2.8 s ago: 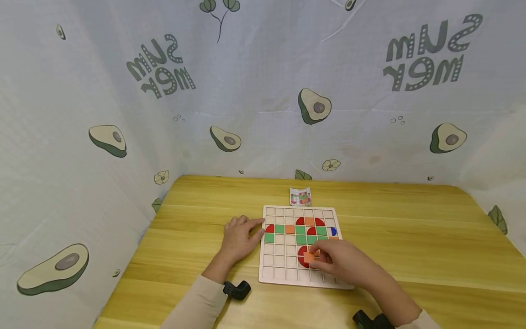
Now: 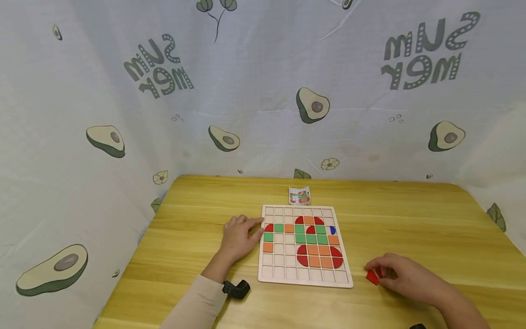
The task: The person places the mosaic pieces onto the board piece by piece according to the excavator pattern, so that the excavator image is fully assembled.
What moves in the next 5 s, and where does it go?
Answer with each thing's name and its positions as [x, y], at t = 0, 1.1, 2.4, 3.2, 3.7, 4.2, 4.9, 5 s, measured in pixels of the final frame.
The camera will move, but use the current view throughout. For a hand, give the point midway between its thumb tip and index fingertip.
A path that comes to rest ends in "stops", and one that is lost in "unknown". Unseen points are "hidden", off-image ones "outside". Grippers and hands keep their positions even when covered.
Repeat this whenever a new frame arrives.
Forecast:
red quarter-circle mosaic tile: [372, 277] [361, 268] [269, 260] stops
right hand: [382, 279] [372, 276] [280, 264] [301, 260] [357, 264] [387, 276] [380, 272] [378, 271]

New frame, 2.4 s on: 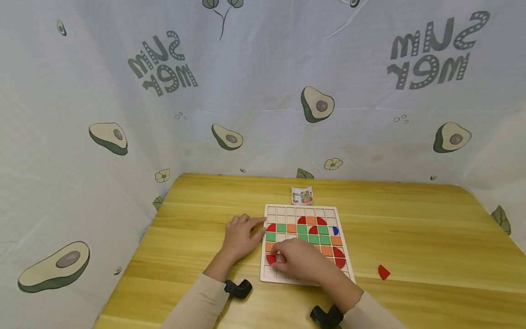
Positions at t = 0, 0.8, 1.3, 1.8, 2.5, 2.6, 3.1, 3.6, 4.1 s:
red quarter-circle mosaic tile: [383, 272] [383, 272] [384, 273] [386, 274] [377, 270] [375, 268] [362, 263] [289, 264] [281, 258]
right hand: [282, 264] [303, 260] [360, 265] [391, 277] [384, 273] [382, 273] [366, 270] [297, 270] [287, 263]

